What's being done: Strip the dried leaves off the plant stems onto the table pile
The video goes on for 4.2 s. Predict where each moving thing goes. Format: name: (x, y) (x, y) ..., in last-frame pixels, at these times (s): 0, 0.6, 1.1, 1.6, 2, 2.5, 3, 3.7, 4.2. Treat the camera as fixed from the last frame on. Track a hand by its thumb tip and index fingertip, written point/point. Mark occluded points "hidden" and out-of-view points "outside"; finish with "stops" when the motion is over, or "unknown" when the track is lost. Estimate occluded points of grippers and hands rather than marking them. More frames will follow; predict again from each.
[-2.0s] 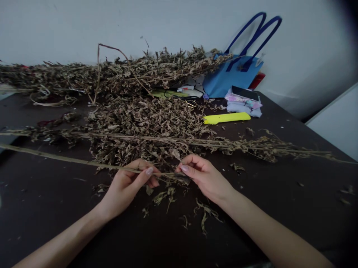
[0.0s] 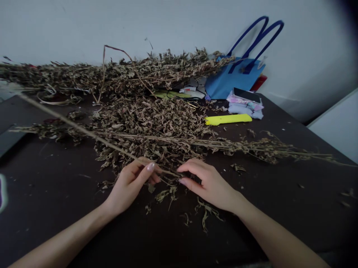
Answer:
long, nearly bare dried stem: (106, 143) (138, 148) (137, 150) (115, 129) (118, 130) (120, 133) (102, 127) (101, 120) (103, 118)
left hand: (154, 166)/(160, 170) (166, 173)/(164, 182) (163, 173)/(161, 181) (167, 182)/(165, 188) (167, 184)/(165, 190) (167, 182)/(164, 189) (163, 177)/(163, 181) (165, 180)/(165, 185) (168, 182)/(167, 185)
right hand: (183, 181)/(177, 173) (176, 188)/(172, 185) (181, 180)/(177, 176) (176, 189)/(175, 191) (177, 188)/(172, 190) (176, 186)/(173, 189) (179, 186)/(173, 181) (179, 188)/(176, 187) (179, 182)/(171, 181)

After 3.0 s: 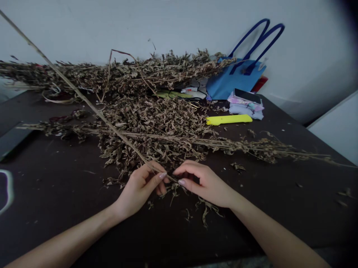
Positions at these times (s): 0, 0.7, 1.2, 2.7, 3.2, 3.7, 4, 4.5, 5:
long, nearly bare dried stem: (109, 124) (108, 117) (110, 116) (123, 113) (127, 131) (123, 128) (123, 127) (121, 126) (113, 126)
left hand: (166, 173)/(165, 177) (168, 176)/(167, 180) (170, 178)/(169, 181) (171, 183)/(172, 188) (168, 175)/(166, 181) (169, 179)/(166, 185) (169, 178)/(166, 184) (169, 179)/(167, 185) (165, 172)/(163, 179)
right hand: (181, 182)/(175, 177) (181, 184)/(178, 183) (181, 178)/(174, 177) (184, 173)/(179, 176) (183, 176)/(181, 181) (181, 187)/(181, 191) (181, 184)/(179, 187) (181, 181)/(178, 188) (184, 177)/(181, 181)

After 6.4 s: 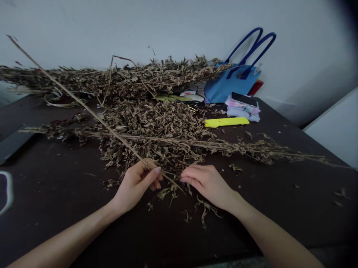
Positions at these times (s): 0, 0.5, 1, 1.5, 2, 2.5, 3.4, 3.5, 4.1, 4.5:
long, nearly bare dried stem: (106, 126) (105, 126) (105, 125) (106, 124) (108, 124) (104, 125) (102, 125) (102, 126) (109, 131) (111, 132)
left hand: (160, 169)/(159, 176) (161, 169)/(160, 174) (162, 171)/(161, 177) (164, 175)/(163, 180) (166, 178)/(165, 184) (163, 174)/(162, 180) (160, 170)/(159, 176) stops
right hand: (183, 179)/(184, 183) (182, 177)/(179, 171) (180, 179)/(176, 177) (178, 181)/(175, 181) (181, 175)/(181, 181) (186, 168)/(183, 171) (186, 180)/(189, 188) (185, 179)/(189, 189) (187, 167)/(191, 175) (187, 165)/(192, 174)

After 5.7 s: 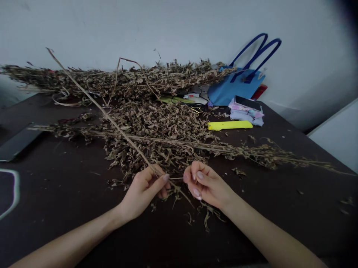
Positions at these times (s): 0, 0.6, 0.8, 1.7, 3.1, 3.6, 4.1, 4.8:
left hand: (169, 177)/(166, 183) (173, 182)/(169, 188) (173, 181)/(169, 187) (173, 184)/(170, 188) (168, 186)/(173, 178) (169, 188)/(175, 184) (178, 208)/(179, 209) (174, 194)/(176, 196)
right hand: (196, 173)/(197, 178) (188, 174)/(188, 179) (190, 170)/(189, 173) (180, 195)/(181, 193) unknown

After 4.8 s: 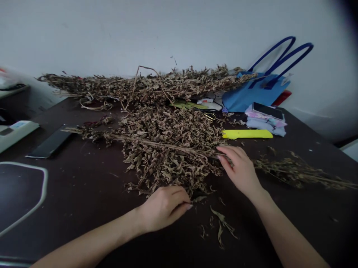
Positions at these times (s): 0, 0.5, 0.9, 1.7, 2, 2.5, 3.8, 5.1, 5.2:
bunch of leafy dried stems: (196, 151) (197, 151) (197, 142) (195, 153) (195, 154) (193, 156) (193, 154) (191, 157) (191, 157)
long leafy dried stem: hidden hidden hidden hidden hidden hidden (193, 150) (197, 144) (197, 143)
left hand: (190, 205)/(191, 207) (188, 201)/(189, 204) (180, 185)/(180, 189) (161, 157)/(163, 146) (161, 158)/(164, 149) (163, 159)/(165, 152) (160, 157)/(163, 146) (161, 159)/(164, 150) (161, 159)/(164, 150)
right hand: (222, 158)/(216, 149) (224, 158)/(220, 151) (241, 154)/(238, 150) (227, 158)/(222, 149) (225, 160)/(221, 156) (222, 162)/(220, 159) (226, 160)/(227, 158) (235, 157)/(234, 153) (238, 156)/(236, 151)

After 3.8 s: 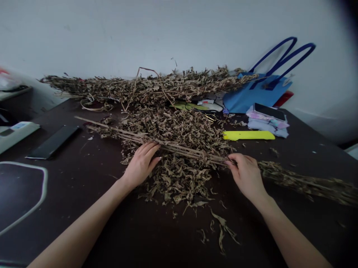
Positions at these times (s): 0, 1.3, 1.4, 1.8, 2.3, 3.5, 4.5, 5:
bunch of leafy dried stems: (193, 156) (191, 159) (191, 159) (191, 159) (190, 158) (186, 161) (181, 152) (180, 155)
long leafy dried stem: (193, 151) (197, 145) (197, 144) (200, 142) (198, 152) (197, 172) (195, 180) (195, 177)
left hand: (160, 158)/(163, 147) (161, 161)/(164, 151) (161, 161)/(164, 151) (161, 160)/(164, 151) (160, 160)/(162, 149) (173, 175)/(178, 167) (171, 180)/(173, 181) (174, 180)/(180, 173)
right hand: (227, 162)/(228, 160) (236, 159)/(236, 154) (239, 158)/(238, 153) (250, 156)/(249, 150) (236, 164)/(233, 162) (219, 179)/(216, 180) (232, 174)/(226, 169) (227, 182)/(221, 180)

